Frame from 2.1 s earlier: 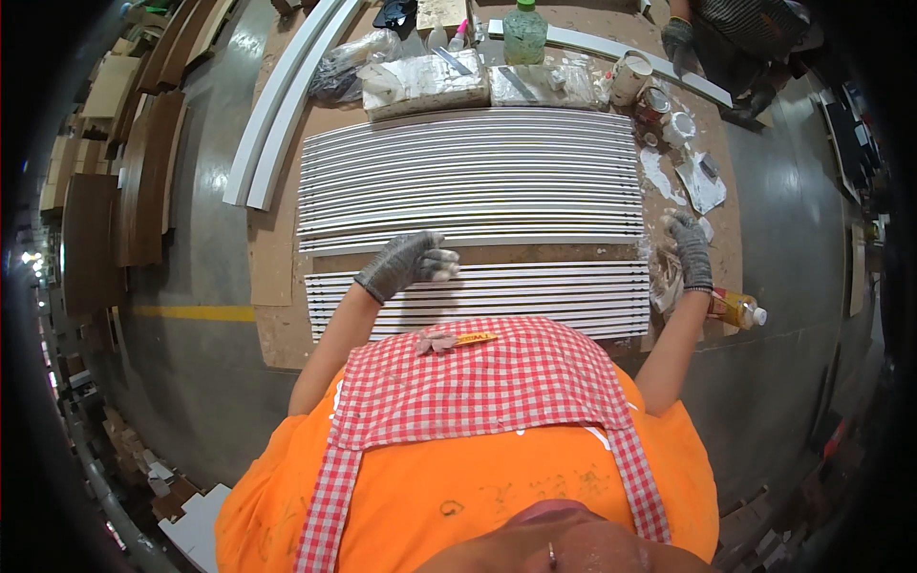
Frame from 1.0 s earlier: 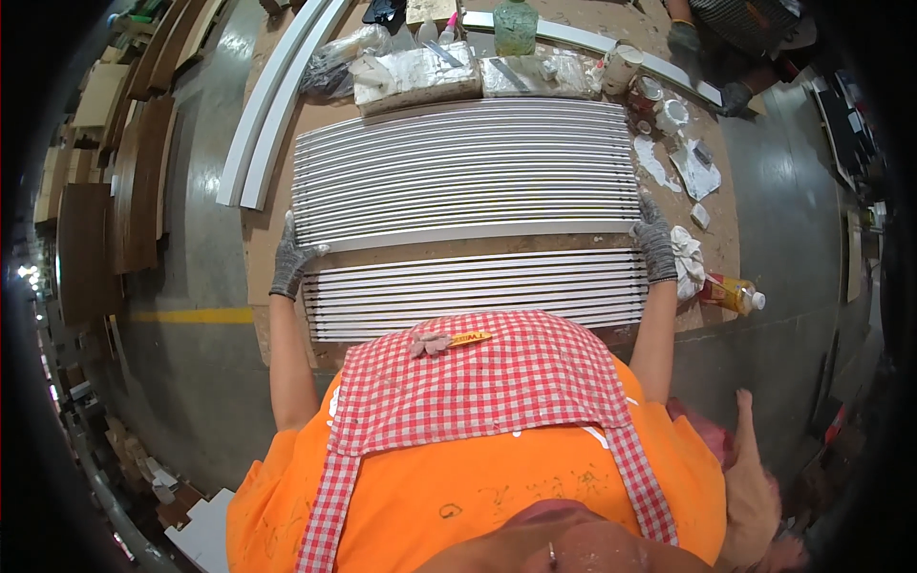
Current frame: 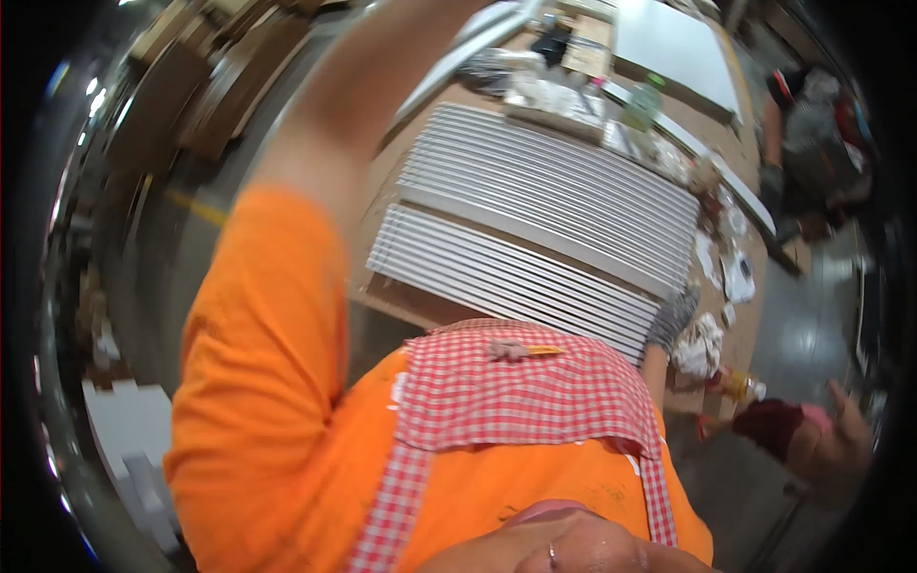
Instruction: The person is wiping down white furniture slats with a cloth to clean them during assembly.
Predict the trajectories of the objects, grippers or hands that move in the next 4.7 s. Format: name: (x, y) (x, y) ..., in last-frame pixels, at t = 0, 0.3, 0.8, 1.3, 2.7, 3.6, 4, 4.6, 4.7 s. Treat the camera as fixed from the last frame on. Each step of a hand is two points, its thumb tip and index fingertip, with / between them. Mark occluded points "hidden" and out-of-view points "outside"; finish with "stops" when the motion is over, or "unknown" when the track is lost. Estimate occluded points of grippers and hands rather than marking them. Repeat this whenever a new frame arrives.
thin bundle of white slats: (523, 258) (523, 258) (523, 258) (523, 258) (523, 258) (508, 277) (513, 281) (538, 274) (539, 268)
left hand: outside outside (369, 127)/(365, 106) (384, 226)/(373, 201) (447, 265)/(441, 245) (460, 269)/(460, 243) (460, 283)/(465, 243) (472, 282)/(494, 243) (469, 275)/(491, 234)
right hand: (676, 290)/(691, 279) (679, 276)/(691, 265) (666, 280)/(677, 269) (667, 286)/(689, 273) (669, 288)/(686, 276) (607, 312)/(625, 288) (575, 315)/(588, 281) (582, 295)/(592, 264) (583, 286)/(590, 252)

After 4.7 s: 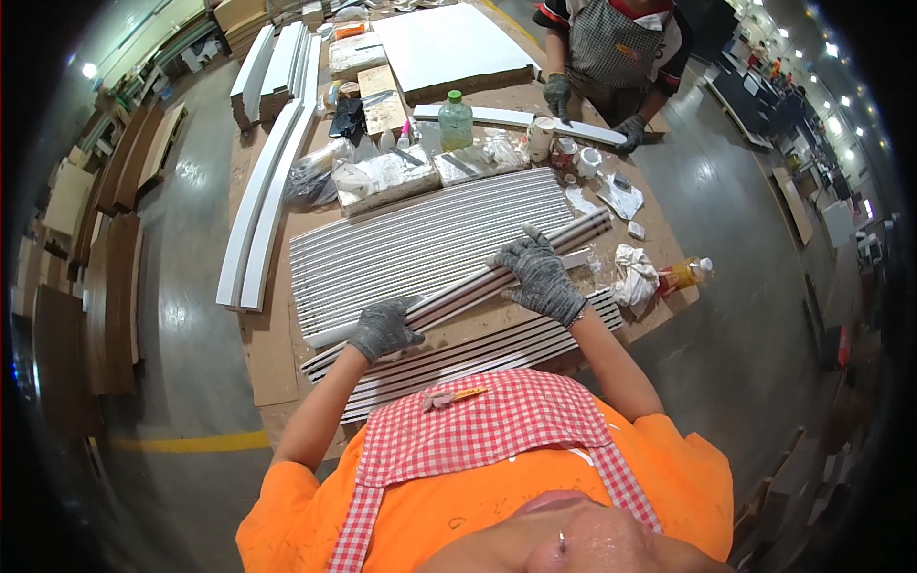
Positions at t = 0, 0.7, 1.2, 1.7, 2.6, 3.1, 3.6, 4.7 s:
thin bundle of white slats: (461, 294) (293, 208) (270, 251) (326, 307) (389, 354) (411, 343) (416, 337) (443, 325)
left hand: (418, 342)/(414, 302) (307, 289)/(302, 286) (299, 259)/(306, 258) (353, 299)/(355, 303) (238, 377)/(247, 362) (266, 360)/(274, 363) (279, 355)/(289, 364) (289, 342)/(302, 367)
right hand: (504, 292)/(493, 264) (465, 306)/(478, 259) (425, 324)/(433, 261) (454, 338)/(445, 281) (513, 345)/(493, 303) (545, 327)/(520, 291) (551, 312)/(535, 282) (552, 304)/(551, 272)

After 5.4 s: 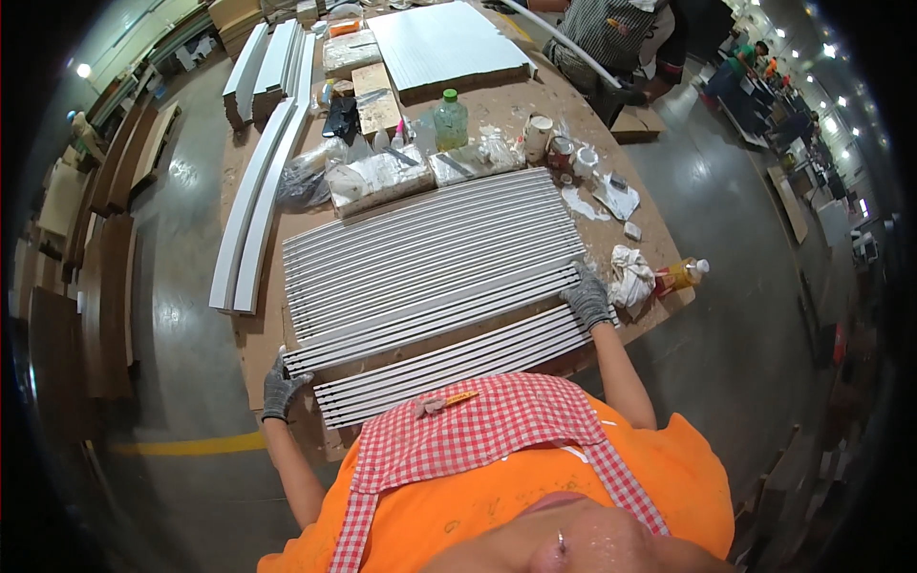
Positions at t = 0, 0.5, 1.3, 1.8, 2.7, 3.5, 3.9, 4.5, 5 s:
thick bundle of white slats: (466, 361) (466, 361) (466, 361) (466, 361) (466, 361) (466, 361) (466, 358) (464, 355) (474, 344)
left hand: (307, 377)/(284, 347) (324, 369)/(310, 347) (336, 363)/(290, 330) (339, 361)/(291, 329) (353, 318)/(322, 294) (422, 361)/(418, 342) (432, 380)/(425, 346) (430, 367)/(423, 339) (425, 367)/(416, 338)
right hand: (563, 294)/(575, 265) (583, 281)/(586, 262) (590, 270)/(590, 246) (590, 268)/(589, 249) (542, 247)/(566, 226) (528, 277)/(527, 265) (501, 341)/(499, 322) (492, 352)/(496, 314) (489, 347)/(491, 311)

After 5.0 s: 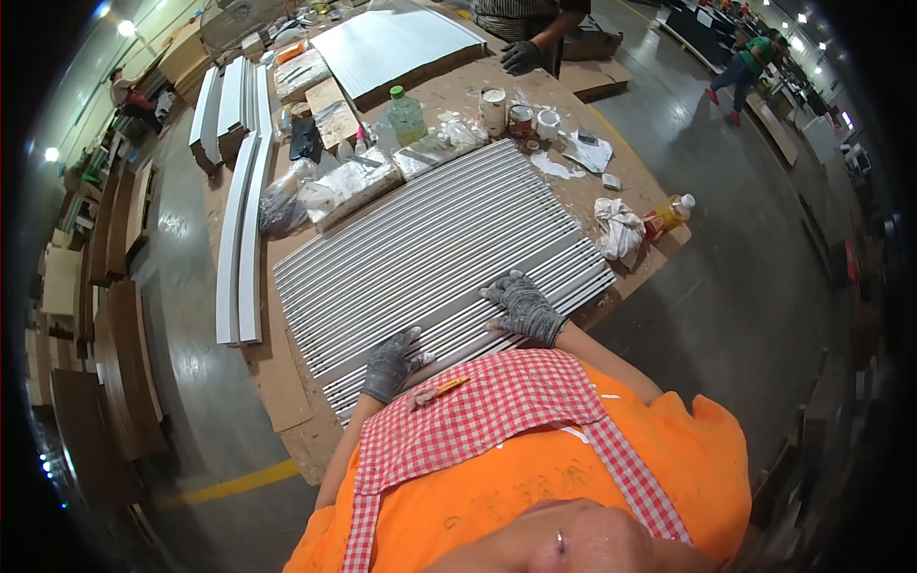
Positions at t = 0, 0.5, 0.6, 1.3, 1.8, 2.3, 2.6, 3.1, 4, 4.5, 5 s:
thick bundle of white slats: (470, 328) (467, 335) (467, 333) (503, 326) (505, 317) (470, 268) (342, 263) (209, 404) (393, 491) (441, 405) (467, 385)
left hand: (429, 361)/(416, 334) (447, 365)/(423, 331) (445, 370)/(425, 333) (515, 354)/(498, 281) (513, 346)/(503, 284) (481, 300)/(451, 233) (360, 260)/(292, 214) (173, 387)/(133, 407) (326, 538)/(324, 532) (385, 429)/(382, 422) (406, 402)/(409, 396)
right hand: (487, 328)/(483, 293) (506, 343)/(501, 296) (511, 354)/(503, 299) (512, 351)/(516, 292) (550, 340)/(564, 311) (553, 368)/(562, 339) (540, 374)/(543, 346) (510, 375)/(497, 358) (484, 348)/(482, 366) (552, 277)/(541, 283) (567, 272)/(560, 280)

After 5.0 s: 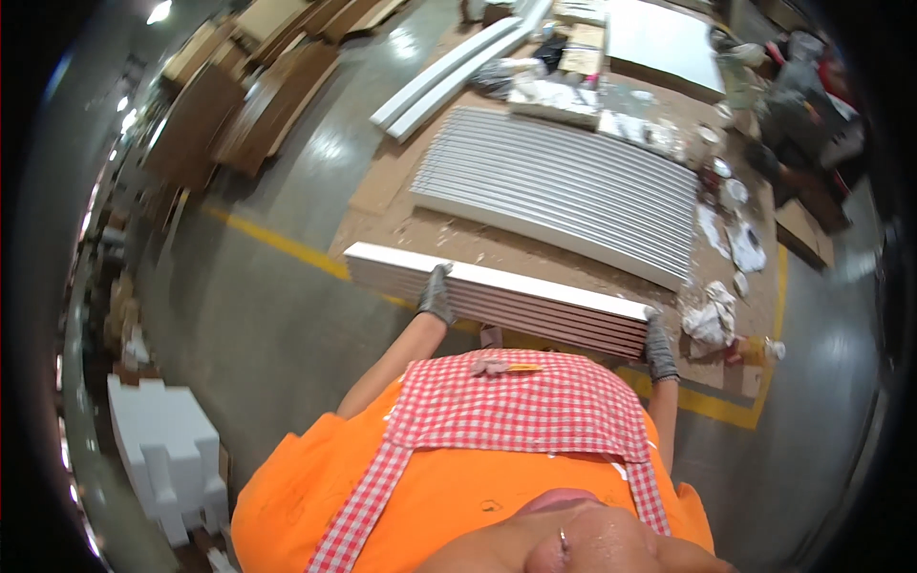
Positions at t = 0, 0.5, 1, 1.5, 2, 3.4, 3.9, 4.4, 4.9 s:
thick bundle of white slats: (502, 299) (519, 289) (525, 285) (532, 270) (527, 266) (532, 283) stops
left hand: (452, 266)/(458, 270) (468, 248)/(465, 261) (485, 242)/(487, 257) (474, 247)/(476, 256) (382, 208)/(382, 202) (410, 204)/(412, 193) (473, 207)/(463, 176) stops
right hand: (651, 309)/(641, 315) (666, 305)/(655, 318) (666, 302)/(655, 317) (674, 304)/(663, 311) (674, 330)/(680, 321) (704, 321)/(706, 317) (670, 264)/(697, 264) (699, 278)/(723, 287) (724, 322)/(736, 311)

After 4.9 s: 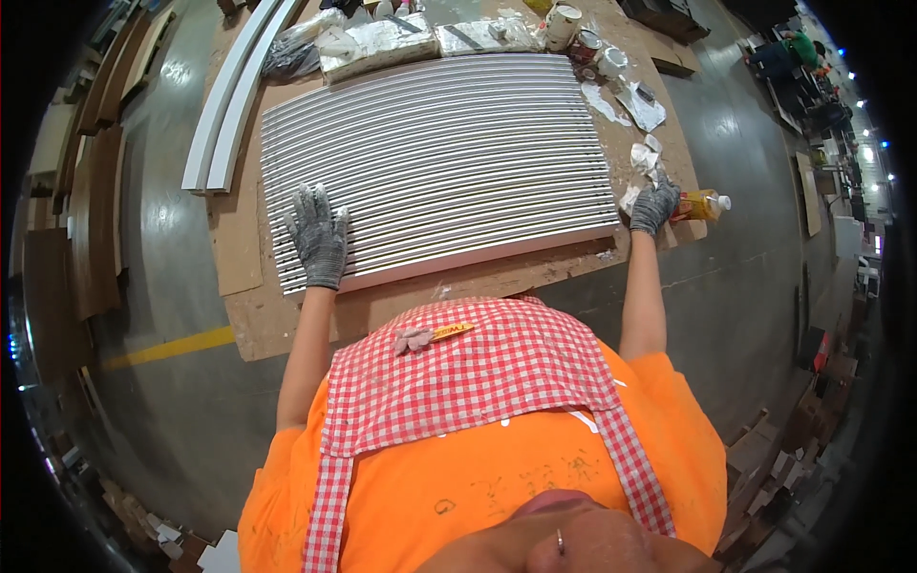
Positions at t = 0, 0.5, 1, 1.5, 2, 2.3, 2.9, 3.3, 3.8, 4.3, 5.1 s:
white wiping cloth: (640, 183) (458, 196) (631, 163) (497, 165) (267, 235) (290, 187) (630, 143) (552, 98) (506, 96) (268, 163) (511, 98)
left hand: (343, 212)/(317, 186) (342, 211)/(317, 186) (271, 245)/(261, 226) (266, 288)/(266, 262) (279, 271)/(262, 262) (278, 275)/(261, 264) (277, 271)/(264, 260) (277, 274)/(265, 263) (278, 273)/(272, 259) (281, 273)/(278, 258) unknown
right hand: (650, 184)/(657, 170) (459, 206)/(472, 184) (640, 159)/(638, 148) (502, 190)/(511, 154) (280, 239)/(264, 222) (297, 202)/(285, 182) (620, 126)/(618, 116) (557, 111)/(572, 95) (514, 116)/(520, 100) (284, 168)/(275, 162) (524, 102)/(520, 85)

